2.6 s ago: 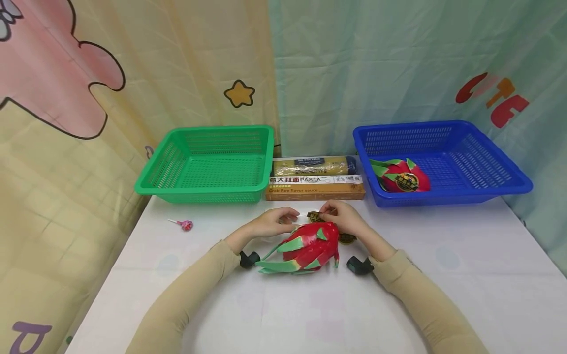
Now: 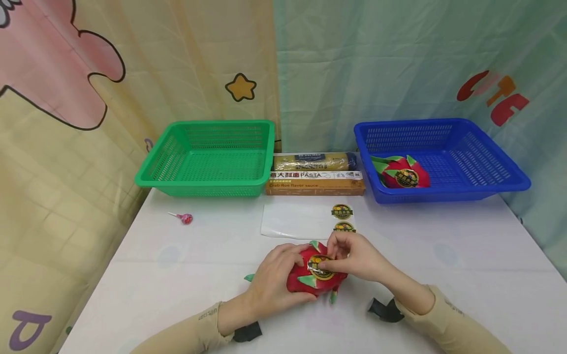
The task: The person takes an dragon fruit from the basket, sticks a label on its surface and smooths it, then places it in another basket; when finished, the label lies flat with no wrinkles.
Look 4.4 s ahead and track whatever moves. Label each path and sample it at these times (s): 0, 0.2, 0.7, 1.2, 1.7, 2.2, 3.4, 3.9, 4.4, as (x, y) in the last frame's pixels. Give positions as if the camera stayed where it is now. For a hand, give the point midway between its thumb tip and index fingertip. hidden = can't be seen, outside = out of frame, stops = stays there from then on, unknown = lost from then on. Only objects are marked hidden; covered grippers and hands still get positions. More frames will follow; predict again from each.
left hand: (309, 284) (313, 281) (312, 260) (315, 267) (310, 257) stops
right hand: (324, 263) (323, 260) (311, 253) (304, 256) (307, 251) (312, 253) (310, 258) stops

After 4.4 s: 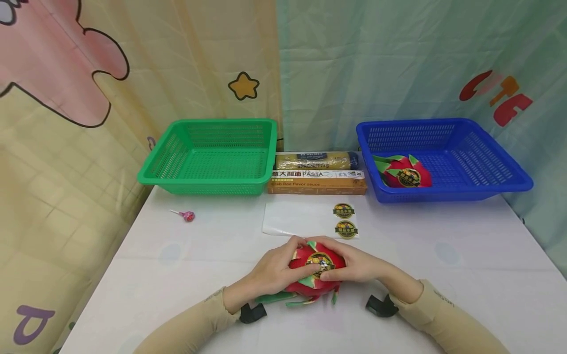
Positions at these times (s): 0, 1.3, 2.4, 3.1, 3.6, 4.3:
right hand: (311, 259) (311, 247) (314, 255) (311, 247) (311, 249) (315, 251)

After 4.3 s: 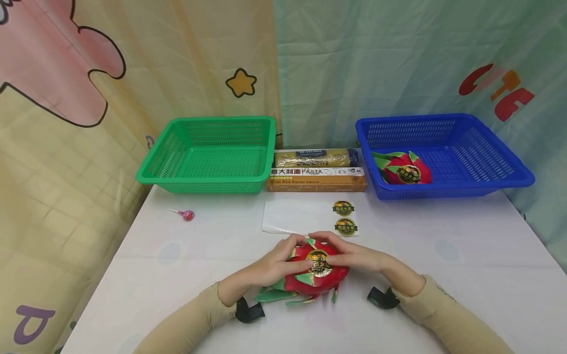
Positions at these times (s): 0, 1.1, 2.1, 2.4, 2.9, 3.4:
red dragon fruit with green leaves: (314, 268) (367, 221) (462, 146) (457, 151) (447, 159) (449, 164)
round black and gold label sticker: (319, 263) (375, 224) (470, 147) (464, 150) (452, 156) (452, 166)
left hand: (310, 254) (346, 208) (382, 184) stops
right hand: (314, 249) (373, 221) (477, 143) (470, 148) (457, 156) (457, 159)

